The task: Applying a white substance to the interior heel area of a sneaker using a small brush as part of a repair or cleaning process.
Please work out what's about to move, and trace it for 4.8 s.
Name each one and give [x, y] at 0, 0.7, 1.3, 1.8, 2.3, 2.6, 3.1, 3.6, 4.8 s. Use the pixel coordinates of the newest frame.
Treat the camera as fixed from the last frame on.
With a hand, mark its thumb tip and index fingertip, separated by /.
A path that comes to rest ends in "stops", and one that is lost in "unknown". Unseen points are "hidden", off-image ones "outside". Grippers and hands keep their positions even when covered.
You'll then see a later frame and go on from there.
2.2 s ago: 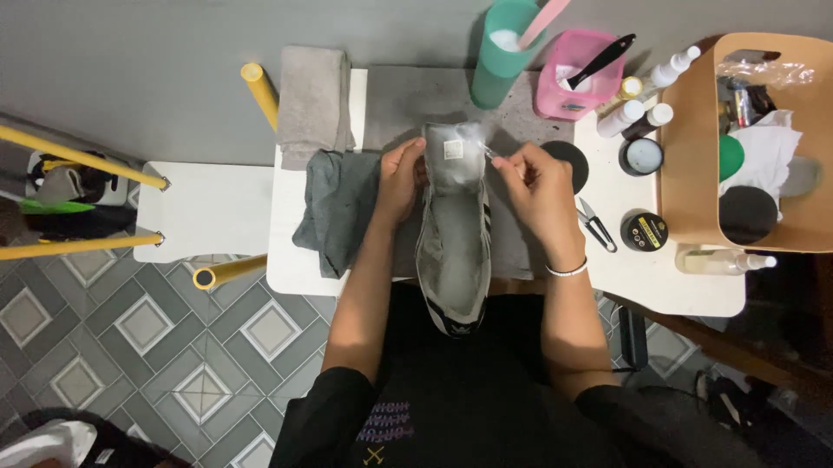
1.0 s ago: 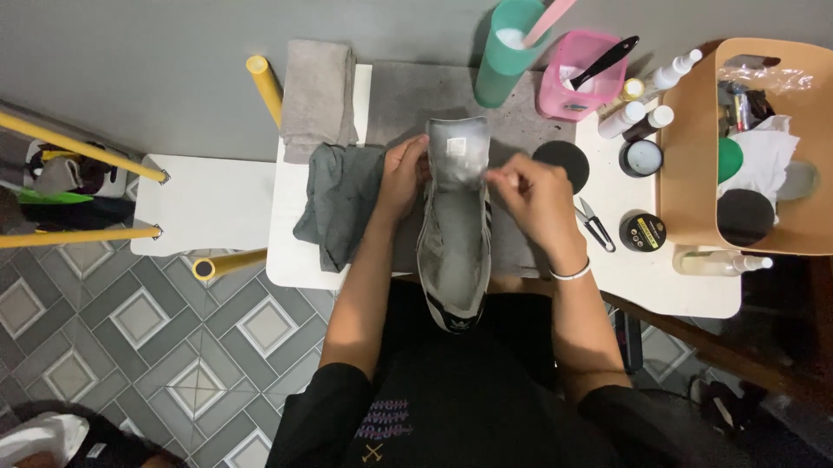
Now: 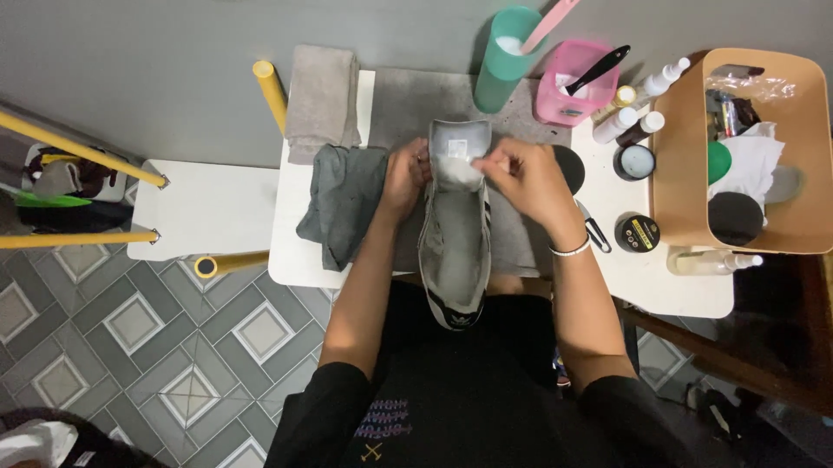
small white toothbrush: [474, 162] [483, 182] [487, 176] [488, 183] [490, 174] [485, 174] [494, 176] stops
left hand: [423, 141]/[422, 158] [423, 141]/[432, 157] [428, 147]/[439, 142] stops
right hand: [480, 165]/[492, 168] [486, 185]/[498, 197] [496, 182]/[504, 191] [493, 187]/[501, 193] [499, 179]/[506, 187] [494, 181]/[501, 190] [501, 180]/[507, 186] [499, 189]/[508, 193] [499, 188]/[503, 192]

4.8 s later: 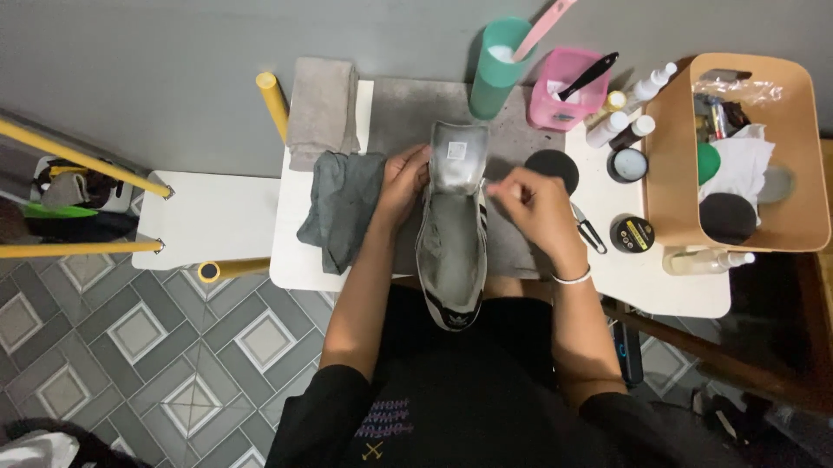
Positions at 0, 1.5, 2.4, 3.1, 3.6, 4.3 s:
small white toothbrush: [487, 185] [480, 181] [484, 181] [477, 179] [477, 182] [516, 165]
right hand: [492, 190]/[496, 194] [484, 185]/[489, 188] [486, 185]/[494, 190] [480, 185]/[490, 189] [480, 185]/[485, 188] [515, 168]/[520, 164]

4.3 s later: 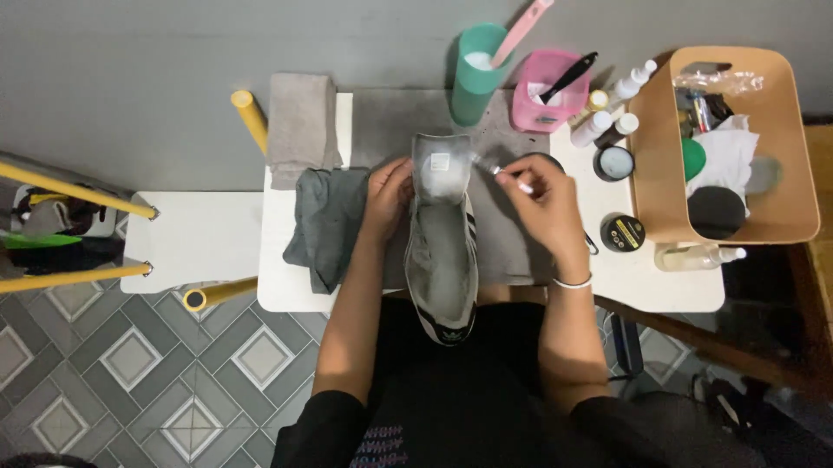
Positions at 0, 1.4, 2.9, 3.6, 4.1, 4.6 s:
small white toothbrush: [501, 174] [540, 129] [469, 183] stops
left hand: [411, 161]/[422, 159] [412, 164]/[414, 174] [408, 169]/[419, 159] stops
right hand: [500, 178]/[505, 173] [552, 140]/[545, 135] [474, 179]/[463, 181] [473, 199]/[469, 203] [466, 196]/[464, 203] [478, 194]/[479, 205]

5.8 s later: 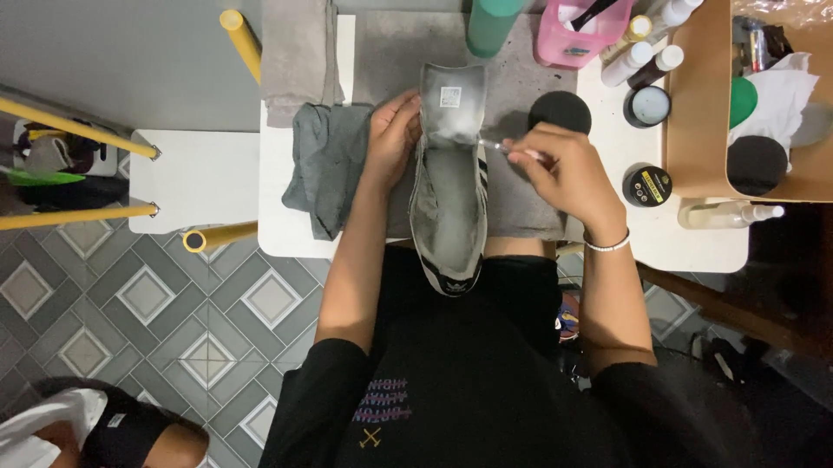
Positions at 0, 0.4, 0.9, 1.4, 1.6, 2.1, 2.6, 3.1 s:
small white toothbrush: [501, 147] [507, 144] [494, 136] [471, 128] [465, 125] [474, 136] [491, 117] [486, 123]
right hand: [513, 156]/[505, 159] [517, 154]/[509, 154] [502, 148]/[494, 151] [478, 136]/[473, 136] [472, 135]/[469, 138] [478, 138]/[473, 140] [505, 131]/[499, 135] [491, 134]/[486, 138]

